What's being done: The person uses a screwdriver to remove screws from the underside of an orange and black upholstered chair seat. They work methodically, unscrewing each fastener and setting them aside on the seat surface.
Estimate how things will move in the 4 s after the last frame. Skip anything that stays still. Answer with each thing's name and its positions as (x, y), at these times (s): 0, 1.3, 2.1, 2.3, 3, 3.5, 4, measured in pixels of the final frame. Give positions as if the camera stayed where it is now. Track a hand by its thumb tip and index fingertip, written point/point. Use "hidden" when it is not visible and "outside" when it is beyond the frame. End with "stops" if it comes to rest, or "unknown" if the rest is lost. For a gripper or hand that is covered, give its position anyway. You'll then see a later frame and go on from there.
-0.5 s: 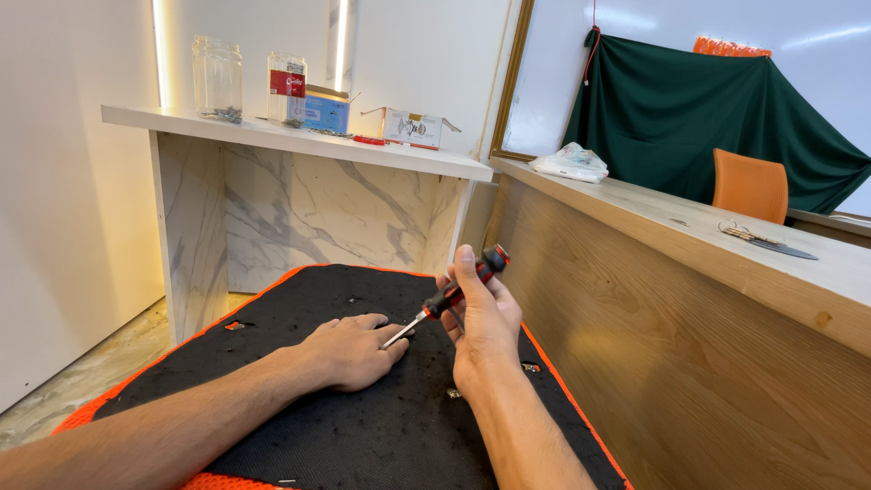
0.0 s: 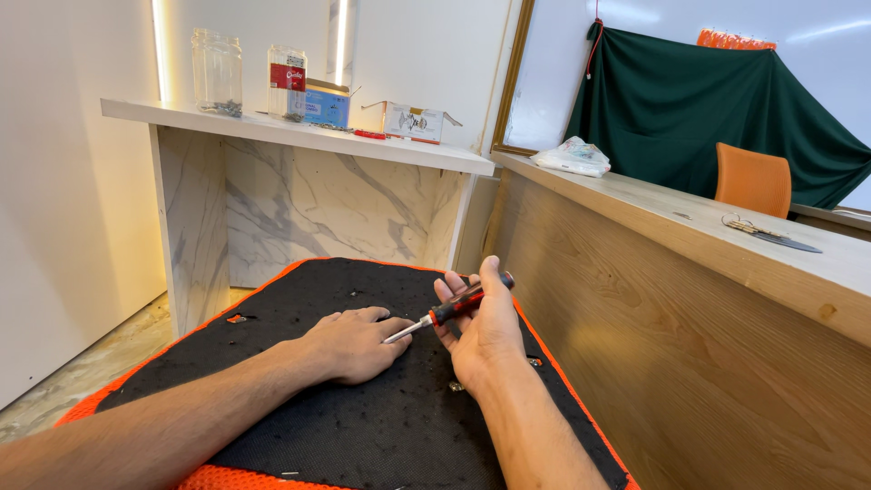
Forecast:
red and black screwdriver: (450, 309) (447, 301) (445, 304) (441, 286) (449, 296) (448, 308) (443, 297)
right hand: (496, 260)/(472, 277) (488, 260)/(467, 265) (489, 268)/(462, 274) (480, 253)/(473, 261) (476, 254)/(465, 269) (490, 262)/(463, 269) (479, 265)/(461, 265)

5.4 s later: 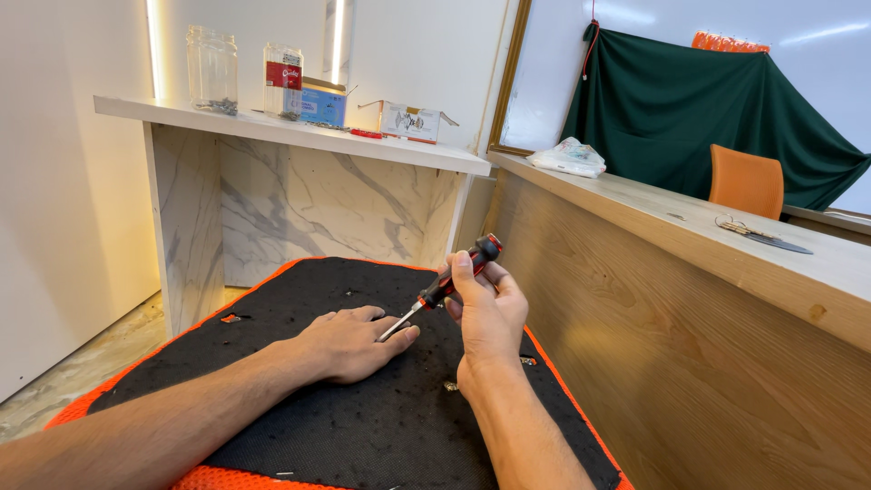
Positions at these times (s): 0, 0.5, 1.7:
red and black screwdriver: (440, 289) (437, 290) (323, 294)
left hand: (410, 334)/(398, 326) (412, 340)/(403, 330) (321, 234)/(356, 261)
right hand: (464, 255)/(464, 260) (450, 253)/(453, 261) (562, 390)/(546, 384)

